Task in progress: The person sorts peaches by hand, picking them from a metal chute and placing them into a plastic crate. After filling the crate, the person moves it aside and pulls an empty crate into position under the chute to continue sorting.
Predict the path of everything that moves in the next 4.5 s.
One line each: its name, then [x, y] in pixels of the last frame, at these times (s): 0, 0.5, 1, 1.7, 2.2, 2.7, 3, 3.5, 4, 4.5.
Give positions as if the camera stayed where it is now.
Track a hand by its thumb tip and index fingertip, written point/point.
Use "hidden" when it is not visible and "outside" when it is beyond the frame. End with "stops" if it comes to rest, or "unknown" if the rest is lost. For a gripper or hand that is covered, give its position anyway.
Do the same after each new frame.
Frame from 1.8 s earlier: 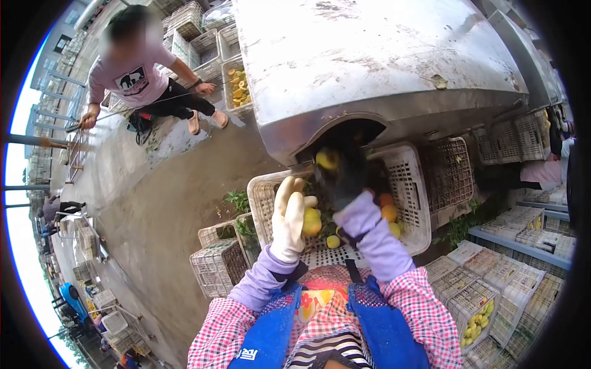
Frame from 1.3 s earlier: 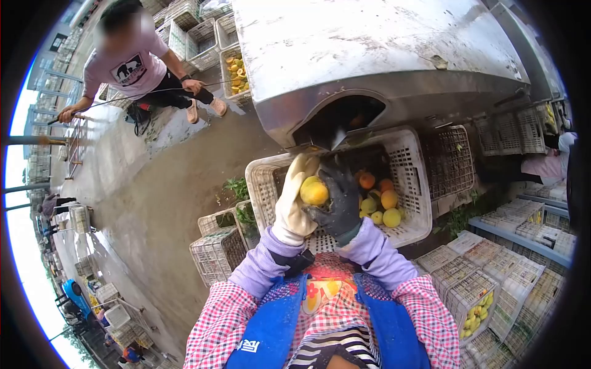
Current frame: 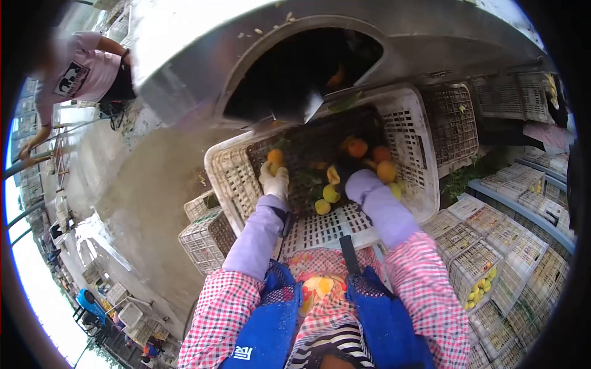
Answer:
large yellow peach: [333, 174] [311, 191] [288, 81] hidden hidden hidden hidden hidden hidden hidden
yellow-orange peach: [275, 158] [267, 177] [260, 181] [287, 181] hidden hidden hidden hidden hidden hidden
yellow blushed peach: [274, 169] [288, 228] [269, 225] [280, 235] [273, 183] [289, 141] hidden hidden hidden hidden
orange peach: [357, 148] [357, 148] [357, 148] [357, 148] [357, 148] [357, 148] [357, 148] [357, 148] [344, 171] [317, 156]
green peach: hidden hidden [300, 191] [300, 191] [300, 191] [300, 191] [300, 191] [312, 191] [324, 192] hidden
green peach: [331, 194] [331, 194] [331, 194] [331, 194] [331, 194] [331, 194] [331, 194] [331, 194] [318, 207] [270, 230]
left hand: [283, 170]/[270, 162] [275, 192]/[255, 155] [248, 194]/[248, 155] [255, 195]/[265, 144] [242, 157]/[251, 131] [231, 158]/[263, 139] [276, 163]/[278, 154] [333, 172]/[331, 165] [321, 182]/[324, 173] [251, 202]/[234, 150]
right hand: [325, 182]/[326, 164] [290, 225]/[336, 151] [275, 120]/[295, 73] [286, 212]/[293, 145] [263, 110]/[277, 68] [279, 161]/[285, 114] [276, 87]/[286, 65] [372, 159]/[368, 151] [340, 191]/[342, 152] [290, 182]/[323, 124]

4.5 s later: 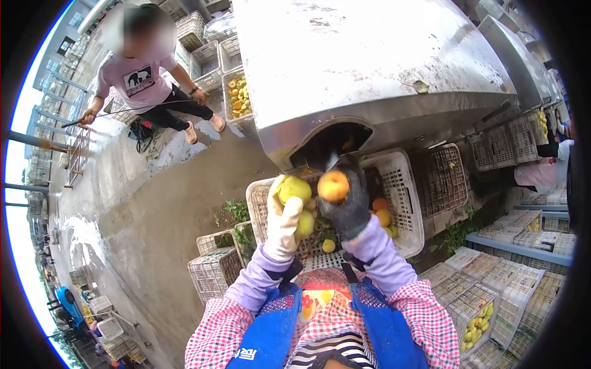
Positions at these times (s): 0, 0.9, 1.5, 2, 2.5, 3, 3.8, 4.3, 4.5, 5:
green peach: [295, 191] [317, 150] hidden hidden hidden hidden hidden hidden hidden hidden
green peach: [304, 224] [306, 221] [319, 176] hidden hidden hidden hidden hidden hidden hidden
pale yellow peach: hidden hidden hidden [384, 230] [381, 234] [353, 219] hidden hidden hidden hidden
yellow peach with leaf: hidden hidden hidden [359, 235] [365, 234] [325, 213] [297, 198] [319, 158] hidden hidden
red-orange peach: hidden hidden hidden hidden hidden [332, 239] [300, 229] [304, 223] [298, 208] [319, 167]
left hand: [299, 202]/[287, 178] [302, 195]/[293, 179] [288, 193]/[287, 174] [336, 244]/[331, 232] [370, 239]/[360, 224] [330, 217]/[329, 199] [305, 214]/[290, 178] [302, 196]/[291, 174] [281, 185]/[290, 174] [279, 190]/[287, 176]
right hand: [317, 199]/[339, 167] [311, 158]/[329, 132] [305, 190]/[323, 163] [385, 197]/[388, 187] [371, 234]/[369, 218] [349, 239]/[359, 199] [311, 172]/[314, 139] [314, 173]/[331, 145] [307, 181]/[315, 155] [309, 177]/[322, 156]

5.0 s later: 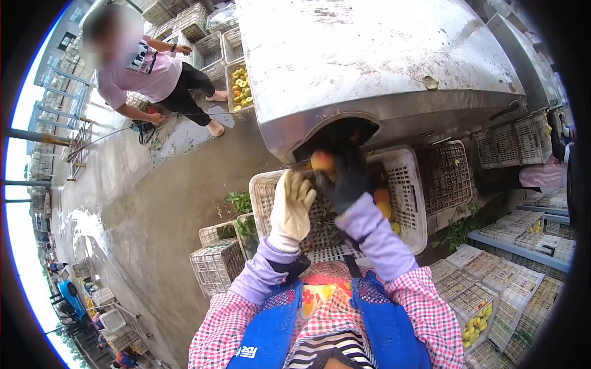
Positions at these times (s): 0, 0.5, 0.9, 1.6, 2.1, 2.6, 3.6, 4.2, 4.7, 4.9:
orange-yellow peach: [383, 209] [383, 209] [373, 209] [337, 209] [332, 158] hidden hidden hidden hidden hidden
creased yellow peach: [373, 211] [373, 211] [361, 207] [312, 193] [288, 191] [282, 196] [308, 195] [321, 146] hidden hidden
orange peach with leaf: [381, 196] [381, 196] [381, 196] [350, 199] [309, 202] [318, 198] hidden hidden hidden hidden
left hand: [282, 185]/[290, 170] [355, 216]/[346, 199] [382, 219]/[374, 208] [298, 194]/[315, 175] [273, 193]/[291, 176] [259, 192]/[285, 175] [305, 208]/[318, 183] [289, 184]/[313, 184] [338, 189]/[337, 178] [347, 193]/[347, 185]
right hand: [313, 172]/[326, 151] [382, 185]/[385, 178] [380, 206]/[384, 201] [331, 228]/[352, 186] [321, 171]/[339, 143] [311, 214]/[321, 167] [312, 221]/[326, 171] [309, 165]/[326, 130] [379, 198]/[384, 189] [372, 204]/[375, 193]

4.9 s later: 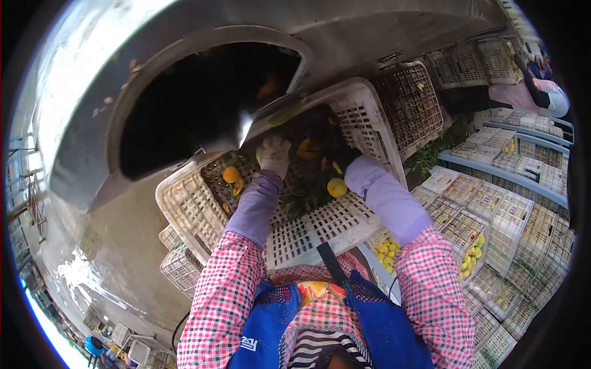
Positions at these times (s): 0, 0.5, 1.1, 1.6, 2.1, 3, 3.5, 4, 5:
yellow-green peach: [337, 168] [336, 158] [243, 173] hidden hidden hidden hidden hidden hidden
yellow-green peach: [337, 187] [329, 184] [199, 224] [188, 231] [222, 249] hidden hidden hidden hidden
small yellow-green peach: hidden hidden hidden [190, 263] [222, 293] [211, 212] hidden hidden hidden
left hand: [291, 154]/[288, 143] [333, 189]/[322, 173] [219, 243]/[206, 196] [220, 247]/[167, 197] [183, 260]/[197, 204] [169, 226]/[183, 182] [186, 224]/[196, 199] [237, 221]/[247, 205] [190, 248]/[164, 243]
right hand: [326, 161]/[328, 146] [331, 170]/[334, 144] [240, 183]/[262, 123] [205, 222]/[199, 138] [227, 256]/[221, 193] [214, 225]/[210, 168] [262, 144]/[266, 113] [315, 196]/[304, 175] [201, 121]/[206, 81]

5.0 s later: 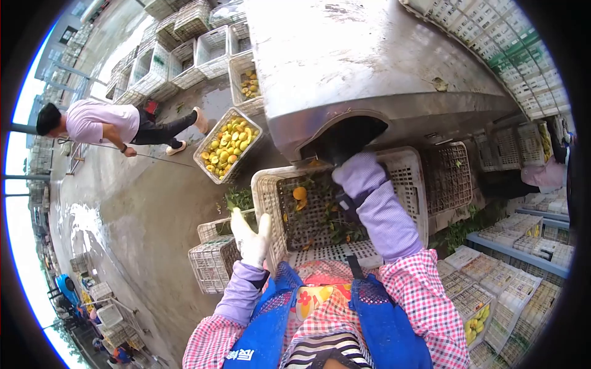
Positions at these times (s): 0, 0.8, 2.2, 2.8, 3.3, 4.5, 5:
white plastic crate with leaves and a few peaches: [339, 208] [186, 252] [246, 181] stops
white plastic crate full of peaches: hidden [480, 306] [480, 306] [480, 306] [480, 306] [481, 315] [479, 322]
empty white crate with green paint: [499, 54] [499, 54] [494, 31] hidden hidden hidden hidden
left hand: [267, 221]/[246, 211] [149, 288]/[148, 288] unknown
right hand: [319, 141]/[328, 120] [345, 238]/[344, 235] [394, 283]/[392, 284] [371, 260]/[369, 262] [346, 302]/[345, 303] outside outside

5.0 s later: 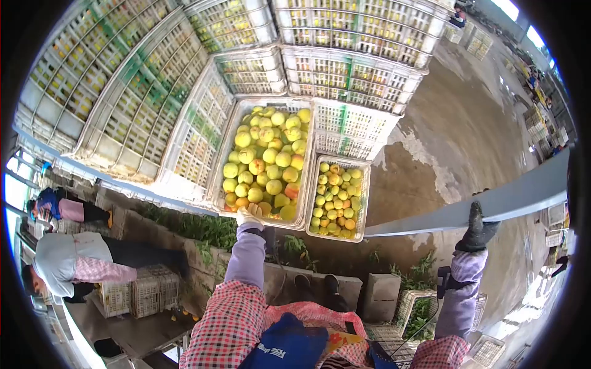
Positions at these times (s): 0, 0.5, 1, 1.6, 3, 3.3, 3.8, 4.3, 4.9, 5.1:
white plastic crate full of peaches: [266, 161] [266, 185] [222, 240] [230, 239] outside outside outside outside outside outside
left hand: [250, 214]/[248, 213] [255, 234]/[253, 241] [215, 282]/[216, 290] [210, 281]/[212, 282] outside outside outside outside outside outside
right hand: [473, 204]/[487, 193] [475, 203]/[487, 193] [362, 220]/[389, 205] [273, 171]/[280, 166] [241, 348]/[242, 341] outside outside outside outside outside

